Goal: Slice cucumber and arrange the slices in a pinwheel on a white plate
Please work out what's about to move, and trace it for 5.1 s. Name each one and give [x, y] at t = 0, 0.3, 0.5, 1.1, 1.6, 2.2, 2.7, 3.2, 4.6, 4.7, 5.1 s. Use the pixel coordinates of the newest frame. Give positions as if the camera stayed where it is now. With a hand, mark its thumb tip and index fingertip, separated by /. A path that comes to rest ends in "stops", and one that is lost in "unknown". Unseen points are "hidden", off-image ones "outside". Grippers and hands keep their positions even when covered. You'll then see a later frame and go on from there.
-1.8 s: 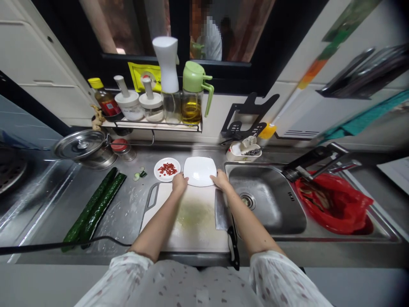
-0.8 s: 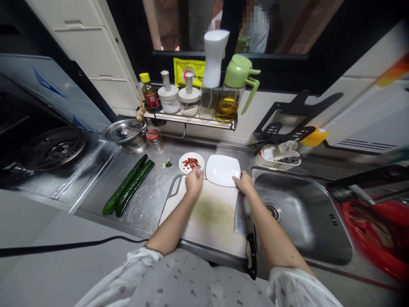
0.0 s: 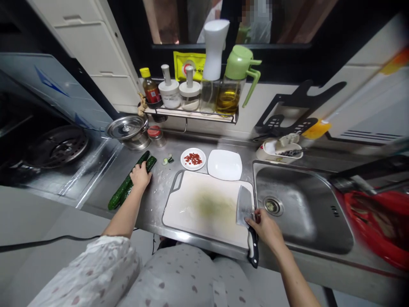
curved green cucumber: [137, 181] [137, 180] [139, 183] [171, 200] [177, 204] stops
black-handled cleaver: [248, 222] [247, 223] [248, 222] [247, 222] [247, 220] [236, 216] [232, 213] [217, 207] [216, 218] stops
left hand: [150, 172]/[144, 162] [149, 172]/[145, 163] [151, 174]/[148, 165] [185, 198]/[188, 184] [193, 206]/[199, 193] [196, 206]/[199, 194] [203, 205]/[208, 196] stops
right hand: [247, 218]/[253, 216] [246, 221]/[252, 216] [246, 221]/[252, 217] [245, 222]/[252, 220] [245, 222]/[254, 225] [239, 217]/[239, 215] [235, 219]/[233, 215] [219, 214]/[218, 210] [219, 226]/[216, 218] stops

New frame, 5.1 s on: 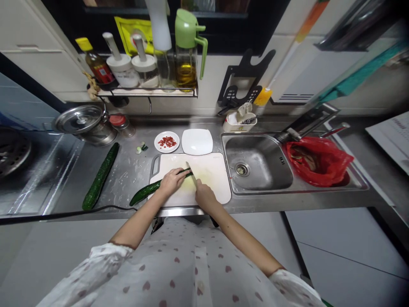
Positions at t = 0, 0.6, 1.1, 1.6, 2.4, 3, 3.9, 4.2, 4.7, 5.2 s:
black-handled cleaver: [197, 185] [196, 184] [195, 183] [194, 180] [194, 182] [191, 175] [191, 176] [191, 175] [195, 184] [199, 190]
right hand: [200, 191]/[196, 186] [201, 191]/[197, 187] [199, 189]/[195, 184] [197, 187]/[194, 181] [197, 188]/[194, 184] [194, 183]/[191, 177] [194, 183]/[191, 177] [194, 182]/[191, 177] [198, 192]/[195, 186] [203, 193]/[200, 190]

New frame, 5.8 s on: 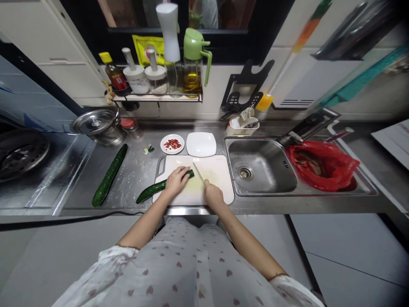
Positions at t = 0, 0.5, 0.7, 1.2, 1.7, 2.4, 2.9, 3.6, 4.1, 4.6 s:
black-handled cleaver: [204, 182] [213, 185] [213, 184] [216, 183] [214, 181] [218, 179] [219, 179] [216, 178] [204, 176] [199, 176]
thin cucumber slice: hidden [199, 176] [199, 175] [201, 176] [187, 168] [172, 159] stops
left hand: [189, 174]/[191, 167] [197, 183]/[198, 173] [198, 184]/[200, 173] [199, 182]/[200, 179] [199, 179]/[201, 179] [170, 159]/[170, 159] [167, 159]/[169, 160] [184, 167]/[184, 167] [191, 175]/[193, 172] [190, 176]/[193, 172]
right hand: [208, 188]/[205, 185] [212, 187]/[207, 179] [213, 187]/[206, 179] [213, 186]/[206, 178] [214, 184]/[207, 177] [221, 185]/[215, 176] [221, 184]/[216, 176] [215, 180]/[214, 178] [204, 179]/[204, 176] [201, 180]/[200, 178]

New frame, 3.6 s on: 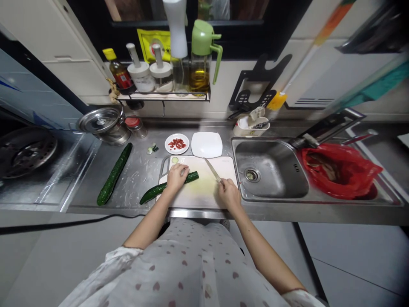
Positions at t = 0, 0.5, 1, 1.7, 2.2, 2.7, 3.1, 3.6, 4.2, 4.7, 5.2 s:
black-handled cleaver: [220, 182] [209, 179] [203, 178] [205, 184] [203, 184] [204, 187] [202, 183] [203, 186] [201, 182] stops
left hand: [188, 169]/[188, 168] [195, 177]/[197, 174] stops
right hand: [220, 183]/[219, 181] [208, 182]/[208, 179] [205, 183]/[204, 180] [207, 190]/[204, 187] [206, 189]/[203, 186] [207, 192]/[204, 188] [205, 188]/[202, 185] [207, 191]/[203, 188] [203, 187]/[200, 183] stops

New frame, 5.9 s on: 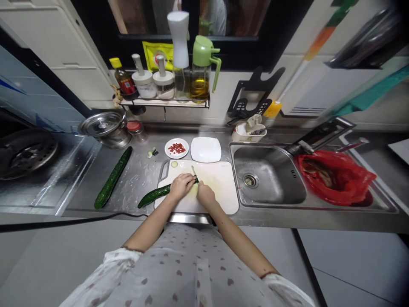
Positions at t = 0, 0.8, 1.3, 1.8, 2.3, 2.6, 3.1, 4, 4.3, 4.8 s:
black-handled cleaver: [199, 183] [201, 189] [199, 185] [198, 181] [202, 188] [203, 192] [211, 189] [217, 192] [219, 192] [222, 191]
thin cucumber slice: hidden hidden hidden hidden hidden hidden [204, 180] [203, 183] [198, 175] [176, 166]
left hand: [194, 181]/[196, 178] [194, 181]/[196, 179] [194, 181]/[196, 179] [194, 181]/[197, 179] [194, 181]/[197, 179] [194, 181]/[197, 179] [189, 177]/[190, 172] [203, 184]/[204, 180] [196, 174]/[196, 174] [174, 165]/[174, 164]
right hand: [202, 191]/[199, 187] [204, 196]/[201, 191] [202, 194]/[199, 188] [200, 188]/[198, 183] [204, 197]/[201, 191] [206, 198]/[203, 193] [216, 194]/[211, 190] [216, 194]/[212, 188] [221, 196]/[218, 188] [224, 196]/[221, 188]

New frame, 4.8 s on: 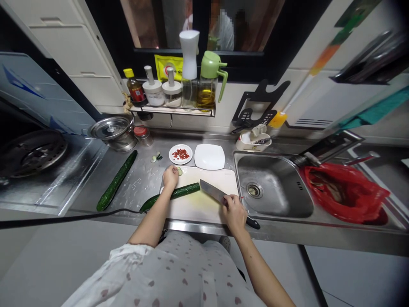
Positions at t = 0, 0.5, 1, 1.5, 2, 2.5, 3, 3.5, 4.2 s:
black-handled cleaver: [225, 200] [226, 201] [225, 199] [223, 197] [211, 195] [205, 192] [205, 192] [207, 201] [202, 190]
left hand: [177, 171]/[177, 170] [177, 169]/[178, 167] [176, 170]/[178, 168] [185, 182]/[185, 181] [196, 189]/[198, 186] stops
right hand: [227, 205]/[224, 197] [228, 206]/[225, 199] [227, 203]/[225, 197] [224, 199]/[223, 196] [211, 197]/[211, 196] [206, 196]/[206, 193] [207, 197]/[206, 195] [211, 206]/[208, 202] [205, 195]/[202, 190]

